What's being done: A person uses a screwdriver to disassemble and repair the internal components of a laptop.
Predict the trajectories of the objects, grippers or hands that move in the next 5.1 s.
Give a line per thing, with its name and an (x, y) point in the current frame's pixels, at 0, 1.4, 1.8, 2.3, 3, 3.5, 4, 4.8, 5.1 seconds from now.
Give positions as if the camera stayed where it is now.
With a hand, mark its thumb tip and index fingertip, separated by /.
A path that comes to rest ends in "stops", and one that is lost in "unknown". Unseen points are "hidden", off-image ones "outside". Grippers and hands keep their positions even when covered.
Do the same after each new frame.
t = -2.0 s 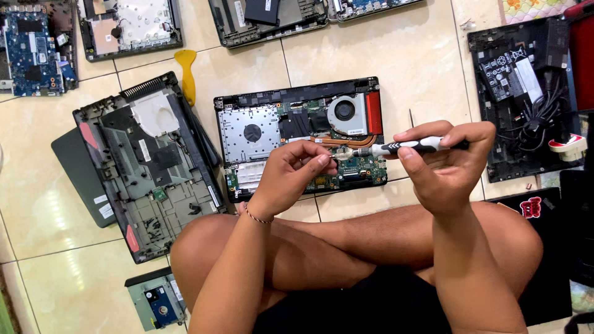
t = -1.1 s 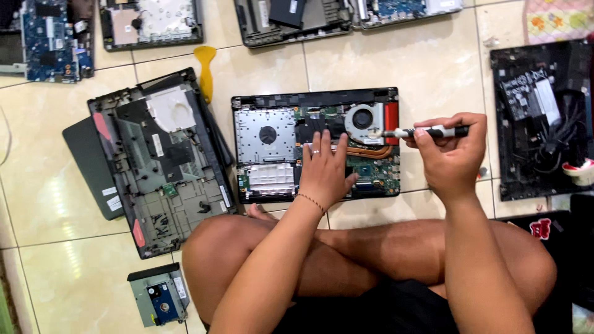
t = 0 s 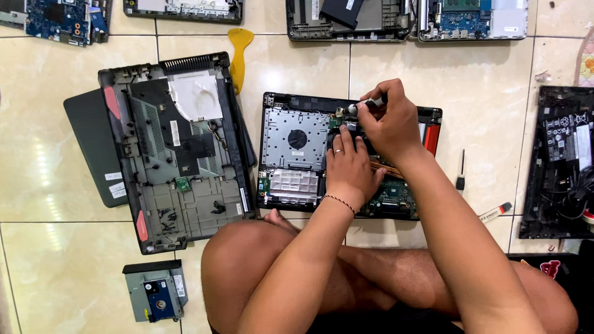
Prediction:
black and white screwdriver: (365, 105) (341, 112) (342, 108) (343, 103) hidden hidden hidden hidden (362, 109)
left hand: (385, 173)/(358, 139) (382, 174)/(358, 139) (382, 173)/(358, 140) (382, 173)/(358, 140) (382, 173)/(357, 136) (381, 173)/(368, 133) (380, 174)/(370, 138) (379, 177)/(366, 142) (380, 186)/(362, 150)
right hand: (363, 105)/(376, 97) (342, 103)/(361, 100) (339, 103)/(358, 99) (343, 100)/(358, 95) (336, 100)/(354, 93) (334, 99)/(355, 94) (332, 98)/(358, 91) (341, 110)/(355, 103) (351, 115)/(369, 109)

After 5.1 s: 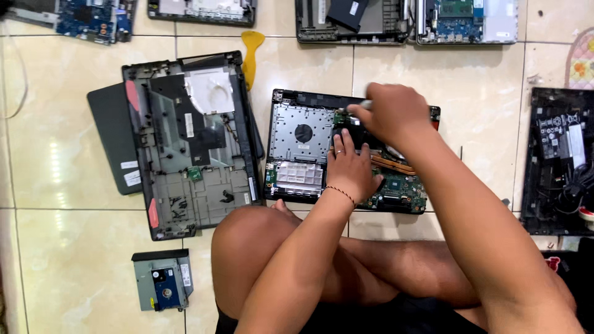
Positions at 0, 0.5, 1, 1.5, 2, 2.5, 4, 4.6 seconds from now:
black and white screwdriver: (365, 104) (493, 181) (468, 172) (464, 170) (465, 174) (475, 184) (491, 151) (528, 144)
left hand: (382, 178)/(365, 145) (203, 172)/(199, 162) (167, 190)/(169, 184) (163, 211)/(166, 206) (170, 212)/(171, 208) (197, 195)/(196, 194) (419, 143)/(417, 139) (429, 151)/(430, 128)
right hand: (355, 110)/(371, 104) (501, 186)/(503, 183) (478, 178)/(481, 174) (476, 177)/(477, 171) (474, 179)/(478, 173) (488, 188)/(497, 187) (504, 153)/(519, 151) (540, 144)/(556, 143)

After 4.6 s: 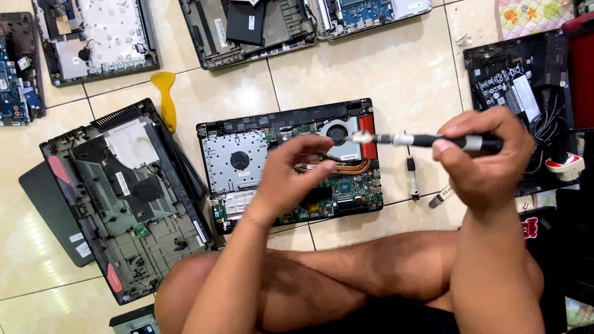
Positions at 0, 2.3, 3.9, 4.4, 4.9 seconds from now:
black and white screwdriver: (427, 141) hidden hidden (402, 113) (386, 118)
left hand: (336, 168)/(333, 143) (362, 154)/(367, 135) (352, 166)/(355, 143) (342, 170)/(348, 144) (350, 174)/(351, 143)

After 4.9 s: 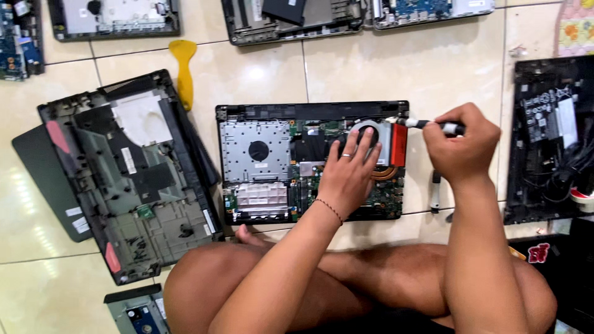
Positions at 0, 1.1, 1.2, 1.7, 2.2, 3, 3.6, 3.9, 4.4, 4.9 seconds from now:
black and white screwdriver: (427, 125) (402, 124) (401, 124) (438, 125) (417, 123) (428, 123) (444, 124) stops
silver laptop cooling fan: (370, 139) (370, 139) (370, 139) (370, 139) (370, 139) (372, 140) (376, 148) stops
left hand: (373, 177)/(380, 145) (369, 182)/(381, 144) (369, 183)/(381, 144) (368, 139)/(366, 126) (363, 166)/(367, 144) (361, 157)/(370, 142) (355, 152)/(369, 151) (354, 153)/(368, 154) (358, 155)/(368, 155) (361, 155)/(367, 156)
right hand: (436, 122)/(440, 120) (407, 129)/(408, 124) (404, 130)/(406, 124) (449, 121)/(457, 119) (427, 125)/(431, 119) (435, 124)/(440, 122) (450, 123)/(459, 122) (456, 126)/(466, 125) (452, 128)/(461, 126) (453, 129)/(461, 127)

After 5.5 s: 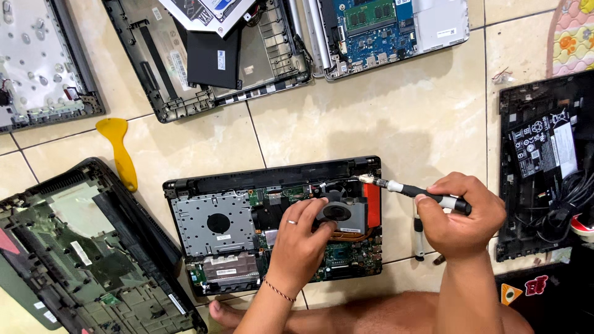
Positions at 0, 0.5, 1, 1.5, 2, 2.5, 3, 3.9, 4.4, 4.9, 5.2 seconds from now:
black and white screwdriver: (413, 192) (412, 191) (407, 192) (414, 187) (382, 194) (378, 214) (383, 219) (391, 234) (397, 234) (333, 265) (239, 210)
left hand: (324, 222)/(330, 225) (334, 228)/(332, 223) (321, 219)/(322, 191) (319, 219)/(314, 192) (345, 237)/(340, 201) (326, 245)/(324, 224) (310, 238)/(315, 229) (314, 246)/(320, 242) (322, 251)/(329, 241) (331, 275)/(342, 250) (249, 225)/(268, 230)
right hand: (425, 192)/(434, 191) (422, 190)/(431, 188) (419, 191)/(428, 189) (425, 187)/(433, 186) (402, 196)/(408, 196) (405, 215)/(406, 212) (407, 220)/(410, 216) (413, 234)/(422, 232) (415, 232)/(425, 232) (361, 275)/(368, 254) (350, 236)/(340, 206)

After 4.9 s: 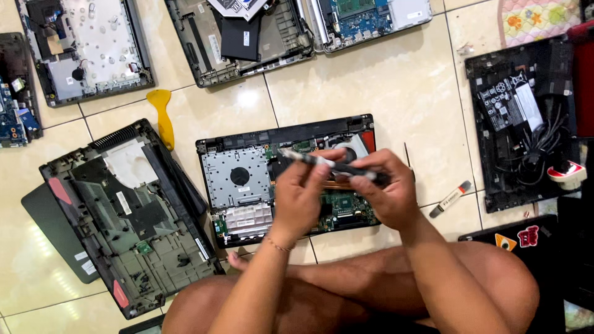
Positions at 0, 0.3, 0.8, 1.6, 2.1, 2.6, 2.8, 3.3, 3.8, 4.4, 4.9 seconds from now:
black and white screwdriver: (334, 167) (261, 141) (281, 142) (287, 144) (289, 147) (297, 149) (309, 151) (327, 162) (419, 167) (388, 187) (381, 185)
left hand: (332, 167)/(340, 150) (269, 153)/(283, 159) (296, 163)/(289, 165) (296, 168)/(289, 165) (293, 168)/(290, 165) (302, 169)/(297, 164) (314, 172)/(309, 165) (334, 163)/(340, 159) (340, 189)/(348, 171) (336, 195)/(348, 177) (338, 195)/(348, 176)
right hand: (356, 176)/(361, 161) (351, 183)/(341, 155) (342, 177)/(340, 150) (336, 175)/(335, 142) (337, 170)/(336, 143) (339, 169)/(340, 137) (338, 168)/(340, 138) (347, 174)/(350, 150) (430, 177)/(440, 166) (395, 192)/(401, 191) (387, 188)/(393, 185)

